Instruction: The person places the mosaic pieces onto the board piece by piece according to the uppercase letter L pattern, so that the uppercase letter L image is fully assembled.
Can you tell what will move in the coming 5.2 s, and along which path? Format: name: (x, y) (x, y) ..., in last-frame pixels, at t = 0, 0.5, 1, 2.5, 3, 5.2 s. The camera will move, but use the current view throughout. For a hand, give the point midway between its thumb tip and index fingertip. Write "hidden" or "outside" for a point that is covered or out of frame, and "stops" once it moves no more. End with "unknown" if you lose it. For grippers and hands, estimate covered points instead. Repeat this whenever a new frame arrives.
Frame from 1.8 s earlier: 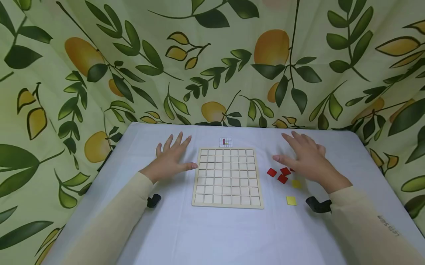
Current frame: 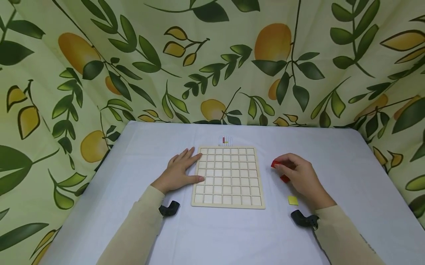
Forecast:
red square mosaic tile: (274, 164) (257, 164) (234, 156) (219, 157) stops
right hand: (278, 165) (260, 165) (236, 157) (226, 146) (250, 138) (298, 165)

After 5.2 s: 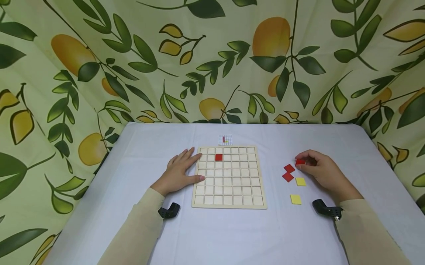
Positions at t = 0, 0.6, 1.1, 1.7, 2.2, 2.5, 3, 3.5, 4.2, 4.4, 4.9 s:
red square mosaic tile: (299, 161) (294, 158) (281, 161) (253, 175) (231, 169) (222, 163) (219, 165) stops
right hand: (300, 163) (296, 159) (283, 162) (256, 176) (234, 169) (225, 162) (220, 162) (227, 147) (277, 138) (290, 140) (298, 152)

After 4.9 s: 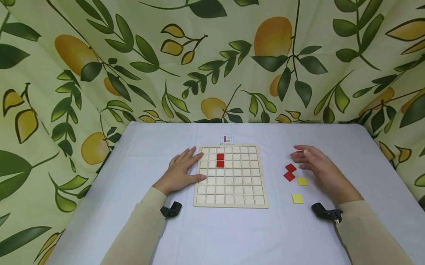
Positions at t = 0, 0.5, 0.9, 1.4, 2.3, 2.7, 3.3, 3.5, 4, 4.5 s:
red square mosaic tile: (290, 168) (290, 168) (289, 167) (287, 164) (256, 174) (235, 174) (220, 172) stops
right hand: (299, 151) (293, 170) (293, 169) (292, 164) (261, 176) (237, 175) (222, 172) (221, 171) (227, 154) (255, 152)

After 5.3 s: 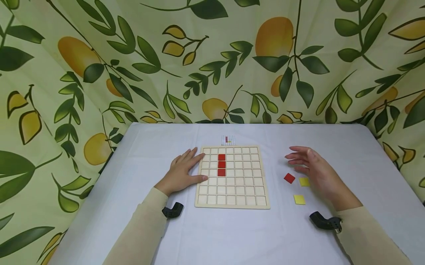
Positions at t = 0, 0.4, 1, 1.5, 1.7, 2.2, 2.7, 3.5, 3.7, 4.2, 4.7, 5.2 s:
red square mosaic tile: (290, 178) (290, 178) (288, 175) (286, 175) (285, 173) (277, 173) (266, 175) (227, 180) (223, 181) stops
right hand: (299, 150) (293, 163) (291, 178) (289, 177) (289, 175) (282, 174) (270, 176) (230, 182) (226, 182) (223, 180) (227, 167) (256, 157)

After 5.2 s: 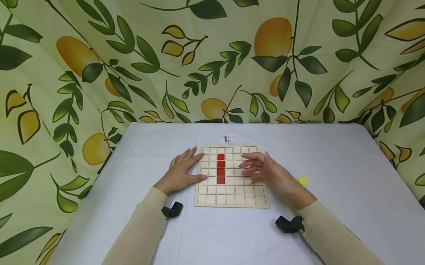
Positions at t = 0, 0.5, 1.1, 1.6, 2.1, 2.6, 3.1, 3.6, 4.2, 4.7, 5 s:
yellow square mosaic tile: (303, 180) (303, 180) (303, 180) (303, 180) (303, 177) (303, 172) (297, 172) (285, 175) (267, 181) (246, 183) (234, 180)
right hand: (255, 156) (291, 153) (314, 154) (304, 174) (305, 179) (308, 171) (303, 170) (291, 174) (272, 181) (250, 184) (237, 182)

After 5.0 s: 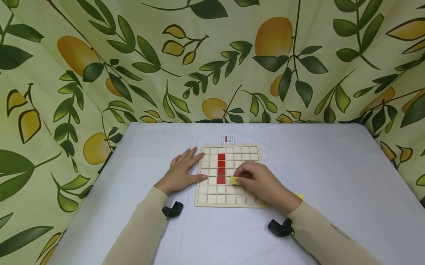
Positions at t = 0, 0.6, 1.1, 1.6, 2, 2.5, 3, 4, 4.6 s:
yellow square mosaic tile: (299, 197) (299, 197) (299, 197) (299, 197) (299, 197) (299, 197) (299, 197) (293, 185) (283, 185)
right hand: (238, 182) (232, 178) (238, 165) (263, 155) (288, 156) (293, 175) (298, 192) (294, 185) (285, 186)

